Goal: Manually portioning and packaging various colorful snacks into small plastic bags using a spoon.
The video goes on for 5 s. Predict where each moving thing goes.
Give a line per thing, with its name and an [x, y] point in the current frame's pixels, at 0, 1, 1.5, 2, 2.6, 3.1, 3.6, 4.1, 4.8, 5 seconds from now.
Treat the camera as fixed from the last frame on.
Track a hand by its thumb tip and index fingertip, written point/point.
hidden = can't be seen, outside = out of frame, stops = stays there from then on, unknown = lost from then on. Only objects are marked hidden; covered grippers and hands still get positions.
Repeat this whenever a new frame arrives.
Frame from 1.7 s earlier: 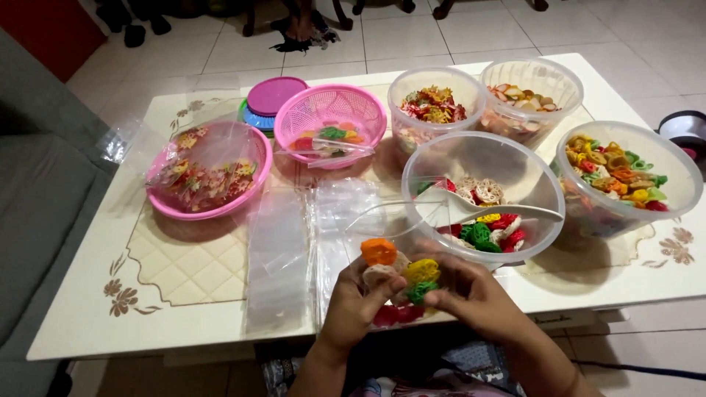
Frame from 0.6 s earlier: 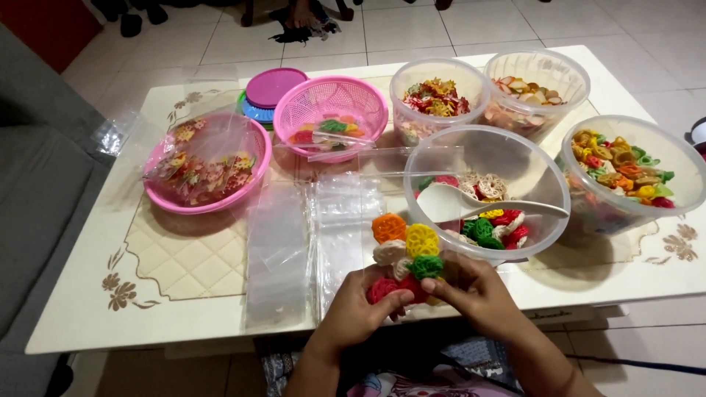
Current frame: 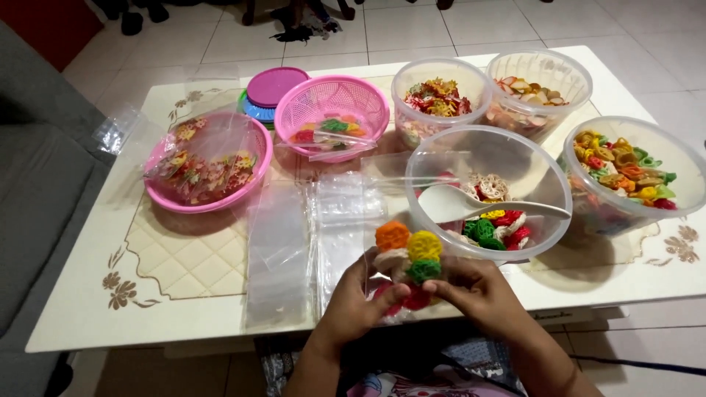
clear zip bag filled with colorful crackers: [408, 254] [412, 276] [414, 295] [420, 310] [432, 314] [431, 308] [433, 306] [424, 303] [417, 321] [397, 267]
left hand: [407, 288]/[397, 250] [407, 289]/[408, 264] [414, 310]/[412, 289] [415, 287]/[416, 282] [435, 306]/[428, 298] [428, 299]/[421, 284] [428, 299]/[426, 299] [403, 291]/[411, 287] [401, 304]/[396, 300] [354, 244]/[381, 225]
right hand: [425, 288]/[416, 278] [427, 278]/[424, 263] [450, 269]/[445, 261] [437, 296]/[435, 275] [437, 303]/[436, 293] [437, 296]/[434, 285] [436, 303]/[429, 293] [447, 293]/[438, 282] [464, 301]/[447, 291] [460, 298]/[459, 254]

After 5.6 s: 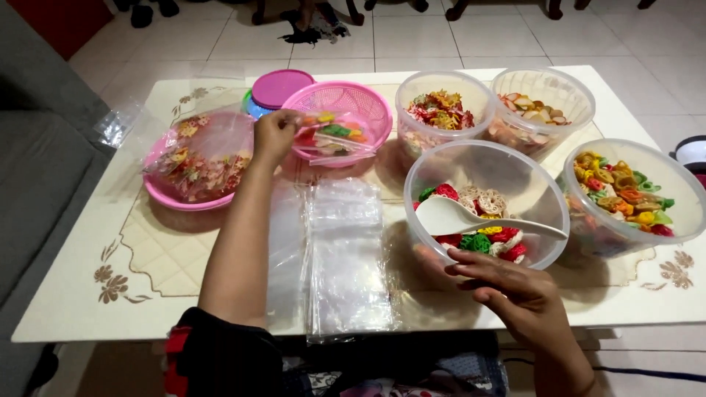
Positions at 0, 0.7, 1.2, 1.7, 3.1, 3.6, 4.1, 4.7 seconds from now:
small clear zip bag: hidden hidden [346, 273] [374, 292] [391, 293] [386, 285] [401, 285] [403, 291]
left hand: [297, 121]/[302, 115] [331, 242]/[320, 213] [311, 235]/[316, 232] [379, 294]/[365, 267] [417, 319]/[384, 306] [408, 314]/[384, 297] [403, 298]/[397, 301] [392, 302]/[390, 310]
right hand: [472, 291]/[456, 274] [392, 320]/[380, 309] [399, 311]/[388, 301] [411, 294]/[406, 282] [418, 303]/[416, 286] [410, 301]/[416, 297] [402, 320]/[409, 314] [406, 307]/[426, 310]

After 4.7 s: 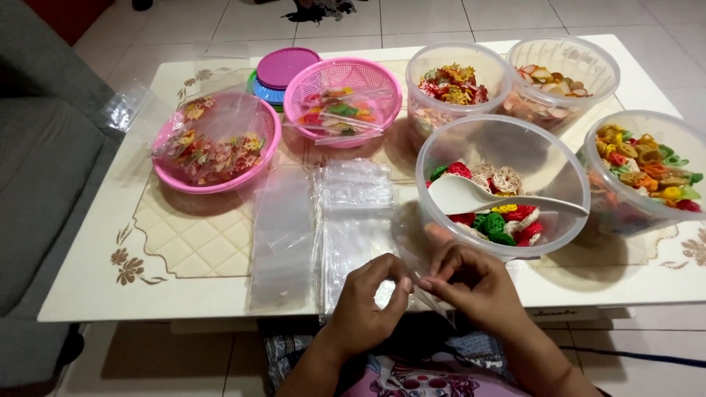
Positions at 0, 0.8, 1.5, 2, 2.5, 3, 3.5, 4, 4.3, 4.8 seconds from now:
small clear zip bag: [419, 270] [421, 278] [434, 280] [399, 267] [397, 262] [403, 257] [400, 257] [403, 257] [396, 258] [394, 258]
white plastic spoon: [487, 200] [487, 200] [487, 200] [484, 202] [493, 198] [503, 194] [513, 181] [498, 188] [509, 169] [493, 191]
red lattice cracker: hidden hidden hidden hidden hidden [461, 177] [485, 176] [456, 185] [384, 269] [380, 270]
left hand: [408, 281]/[406, 288] [435, 289]/[416, 255] [435, 289]/[429, 267] [416, 291]/[381, 242] [409, 288]/[380, 237] [417, 284]/[390, 236] [417, 284]/[391, 236] [419, 280]/[391, 233] [416, 278]/[381, 230] [413, 280]/[383, 232]
right hand: [422, 286]/[442, 288] [423, 281]/[425, 250] [417, 306]/[421, 251] [524, 204]/[513, 193] [516, 197]/[502, 194] [564, 207]/[562, 193] [569, 197]/[570, 188] [562, 211]/[563, 201] [555, 188]/[554, 181] [533, 199]/[531, 187]

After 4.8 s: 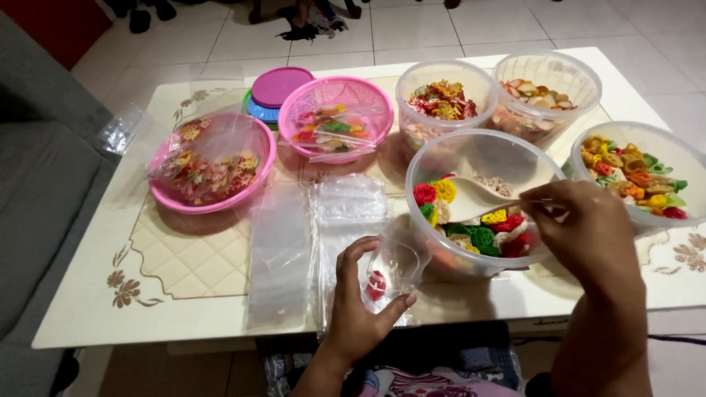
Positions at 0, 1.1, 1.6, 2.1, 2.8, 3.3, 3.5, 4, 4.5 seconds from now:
white plastic spoon: [485, 203] [472, 199] [479, 201] [473, 217] [473, 223] [465, 216] [488, 207] [500, 231] [499, 224]
red lattice cracker: [424, 194] [424, 194] [428, 201] [403, 242] [386, 299] [389, 298] stops
orange lattice cracker: hidden hidden hidden hidden [435, 233] [409, 232] [374, 277] stops
right hand: [525, 210]/[522, 198] [505, 203]/[500, 197] [522, 210]/[522, 197] [532, 233]/[537, 234] [506, 223]/[496, 216] [528, 231]/[531, 229] [544, 223]/[550, 219] [550, 243]/[547, 239] [540, 221]/[535, 217]

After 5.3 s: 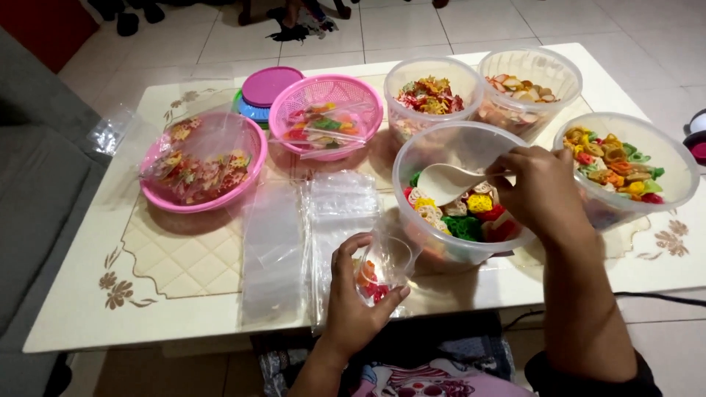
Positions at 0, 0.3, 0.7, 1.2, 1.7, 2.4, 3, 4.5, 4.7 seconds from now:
white plastic spoon: [458, 182] [455, 183] [460, 192] [450, 202] [465, 199] [459, 199] [483, 171] [486, 172] [501, 174]
yellow lattice cracker: hidden hidden hidden [424, 208] [438, 201] [424, 205] [366, 273] stops
right hand: [496, 182]/[488, 174] [497, 186]/[496, 175] [511, 195]/[501, 183] [490, 194]/[479, 190] [512, 204]/[514, 190] [518, 209]/[522, 196] [529, 177]/[525, 172] [534, 180]/[511, 183] [545, 182]/[530, 173]

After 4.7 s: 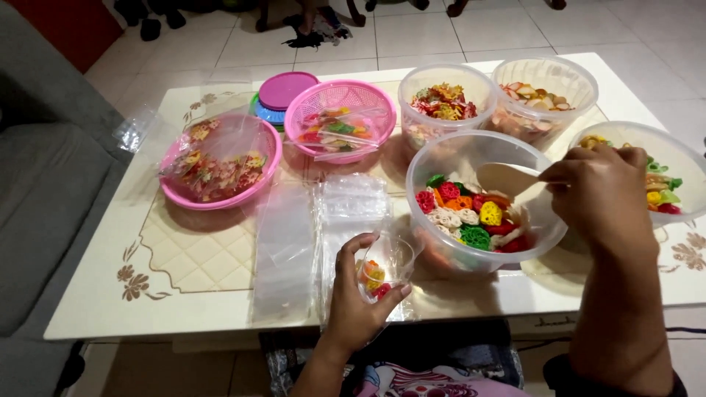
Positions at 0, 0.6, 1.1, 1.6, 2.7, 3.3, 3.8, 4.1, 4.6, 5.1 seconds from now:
small clear zip bag: [384, 267] [387, 265] [390, 265] [389, 266] [355, 247] [350, 235] [371, 270] [378, 261] [381, 263] [384, 267]
white plastic spoon: [513, 180] [500, 204] [496, 193] [497, 186] [485, 194] [494, 202] [487, 197] [488, 201] [460, 216] [473, 206]
red lattice cracker: [381, 291] [384, 288] [387, 288] [385, 290] hidden [384, 255] [381, 302] hidden hidden hidden
orange lattice cracker: [371, 268] [374, 265] [376, 265] [374, 267] [345, 252] [360, 267] [374, 282] [374, 282] [379, 286] [375, 291]
yellow lattice cracker: [374, 278] [376, 275] [380, 275] [377, 277] [352, 260] [352, 250] [364, 272] [367, 270] [373, 269] [368, 278]
left hand: [407, 287]/[375, 240] [409, 284]/[377, 238] [413, 286]/[380, 237] [410, 286]/[378, 240] [376, 265]/[337, 220] [322, 229]/[307, 207] [389, 278]/[356, 220] [398, 287]/[367, 231] [401, 287]/[372, 232] [404, 289]/[375, 234]
right hand: [557, 188]/[542, 179] [569, 205]/[546, 199] [540, 184]/[527, 189] [541, 185]/[524, 185] [523, 209]/[524, 201] [411, 287]/[420, 283] [503, 217]/[510, 191] [543, 207]/[529, 199] [506, 217]/[478, 225] [531, 214]/[518, 199]

